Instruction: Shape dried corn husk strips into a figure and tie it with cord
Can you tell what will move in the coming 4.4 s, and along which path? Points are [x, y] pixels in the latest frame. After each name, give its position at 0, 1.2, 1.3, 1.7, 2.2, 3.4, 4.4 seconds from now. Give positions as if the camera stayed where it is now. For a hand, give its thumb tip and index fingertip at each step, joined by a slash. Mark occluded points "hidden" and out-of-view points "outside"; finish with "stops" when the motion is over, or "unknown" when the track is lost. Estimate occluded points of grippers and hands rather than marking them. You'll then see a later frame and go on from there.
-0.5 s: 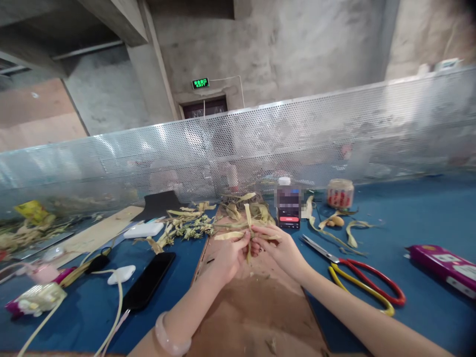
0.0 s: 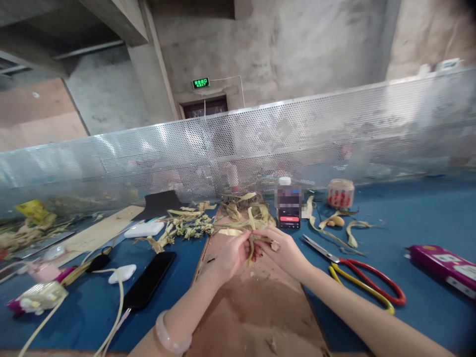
woven corn husk figure: [251, 236] [257, 235] [258, 236] [262, 235] [264, 229] [264, 233] [259, 237]
left hand: [254, 232]/[263, 235] [257, 241]/[258, 221] unknown
right hand: [260, 241]/[252, 235] [261, 241]/[257, 236] [259, 242]/[259, 237] [259, 241]/[263, 238] [268, 226]/[269, 230] [266, 229]/[269, 232] [259, 241]/[258, 238]

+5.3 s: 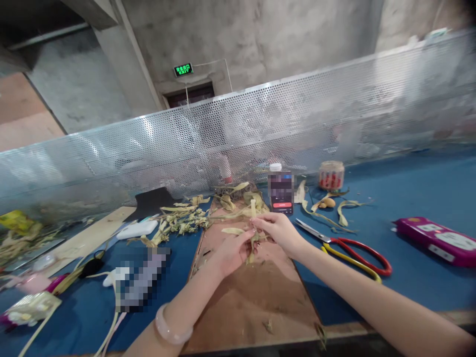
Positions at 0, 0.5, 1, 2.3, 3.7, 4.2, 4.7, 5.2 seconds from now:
woven corn husk figure: [254, 234] [256, 236] [243, 227] [243, 225] [241, 227] [240, 227] [247, 229] [248, 228]
left hand: [256, 230]/[259, 230] [258, 235]/[260, 236] [243, 223]/[244, 223] [238, 220]/[246, 222] [240, 225]/[242, 224] [239, 225]/[241, 225] [244, 227]/[249, 229] [243, 222]/[253, 225]
right hand: [254, 219]/[252, 229] [254, 219]/[254, 229] [259, 226]/[249, 219] [248, 231]/[250, 229] [255, 222]/[258, 235] [254, 225]/[251, 222] [245, 236]/[242, 232] [249, 233]/[244, 232]

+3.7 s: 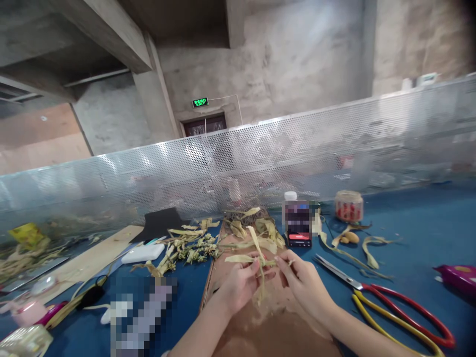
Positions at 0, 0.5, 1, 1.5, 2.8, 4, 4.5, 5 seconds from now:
woven corn husk figure: [263, 263] [261, 262] [268, 265] [269, 263] [269, 265] [277, 258] [276, 263] [277, 264]
left hand: [261, 260]/[263, 259] [260, 260]/[262, 259] [264, 262]/[270, 264] [263, 256]/[273, 260] [260, 256]/[266, 273] [271, 273]/[269, 270] [272, 272]/[273, 269] [277, 268]/[276, 279]
right hand: [278, 257]/[282, 273] [277, 261]/[273, 257] [266, 273]/[263, 269] [271, 270]/[265, 268] [269, 269]/[266, 268] [277, 263]/[273, 257] [275, 267]/[269, 256] [279, 271]/[270, 261]

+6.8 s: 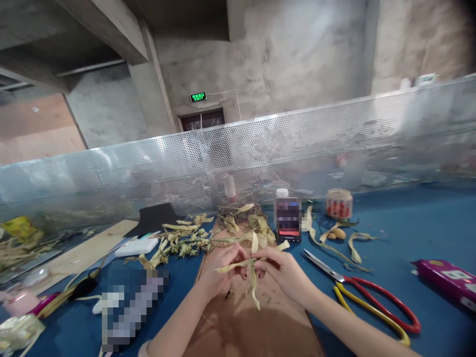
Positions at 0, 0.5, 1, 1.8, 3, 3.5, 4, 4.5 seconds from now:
woven corn husk figure: [251, 263] [253, 258] [252, 260] [260, 266] stops
left hand: [239, 246]/[247, 262] [253, 255]/[259, 251] [252, 255]/[256, 256] [263, 270]/[265, 270] [255, 259]/[259, 262] [252, 274]/[252, 280] [256, 273]/[252, 272] [259, 277]/[255, 275]
right hand: [257, 263]/[251, 261] [259, 261]/[251, 262] [287, 233]/[287, 220] [261, 253]/[262, 266] [259, 275]/[261, 279] [264, 273]/[270, 278] [264, 269]/[266, 271] [262, 271]/[263, 273]

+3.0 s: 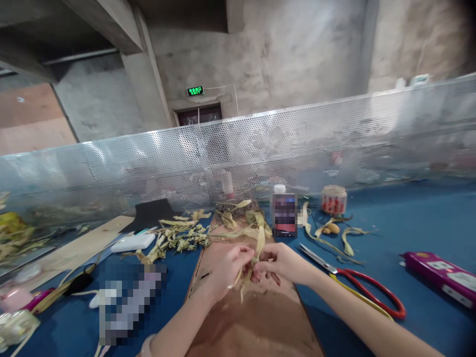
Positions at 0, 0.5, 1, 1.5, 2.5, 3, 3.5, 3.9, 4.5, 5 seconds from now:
woven corn husk figure: [255, 261] [257, 260] [257, 257] [256, 260] [257, 257] [256, 254] [253, 251] [253, 251] [247, 249] [250, 248]
left hand: [253, 252]/[257, 256] [250, 267]/[250, 273] [253, 267]/[249, 265] [256, 270]/[253, 269] [258, 264]/[250, 262] [255, 260]/[250, 252] [253, 261]/[253, 246] [254, 258]/[254, 246] [249, 253]/[246, 244] [251, 252]/[252, 243]
right hand: [257, 268]/[258, 272] [262, 266]/[267, 271] [261, 262]/[263, 265] [260, 264]/[260, 266] [255, 276]/[258, 263] [259, 258]/[258, 259] [259, 256]/[253, 254] [259, 257]/[251, 256] [251, 272]/[246, 270] [258, 251]/[256, 256]

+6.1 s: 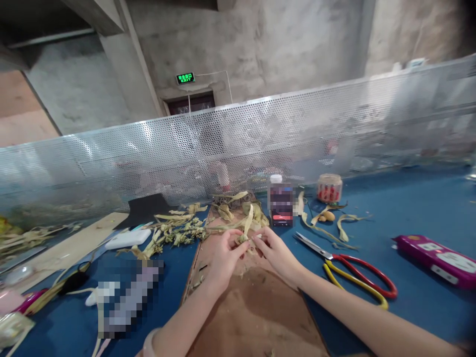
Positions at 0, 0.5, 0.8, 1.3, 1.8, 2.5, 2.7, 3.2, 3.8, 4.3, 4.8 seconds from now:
woven corn husk figure: [244, 238] [239, 237] [246, 243] [252, 246] [246, 241] [247, 247] [247, 249] [248, 253] [248, 248] [246, 245] [247, 241]
left hand: [249, 242]/[243, 236] [244, 239]/[237, 233] [251, 249]/[250, 241] [258, 255]/[255, 246] [249, 245]/[247, 239] [253, 253]/[253, 245] [252, 255]/[256, 246] [253, 257]/[258, 248] [258, 251]/[258, 244] [257, 249]/[247, 234] [244, 234]/[245, 241]
right hand: [255, 236]/[256, 241] [257, 245]/[252, 239] [258, 241]/[254, 244] [262, 236]/[257, 239] [261, 231]/[260, 225] [255, 245]/[255, 253] [255, 245]/[255, 252] [252, 246]/[248, 255] [254, 242]/[260, 217] [252, 245]/[245, 240] [252, 238]/[246, 237]

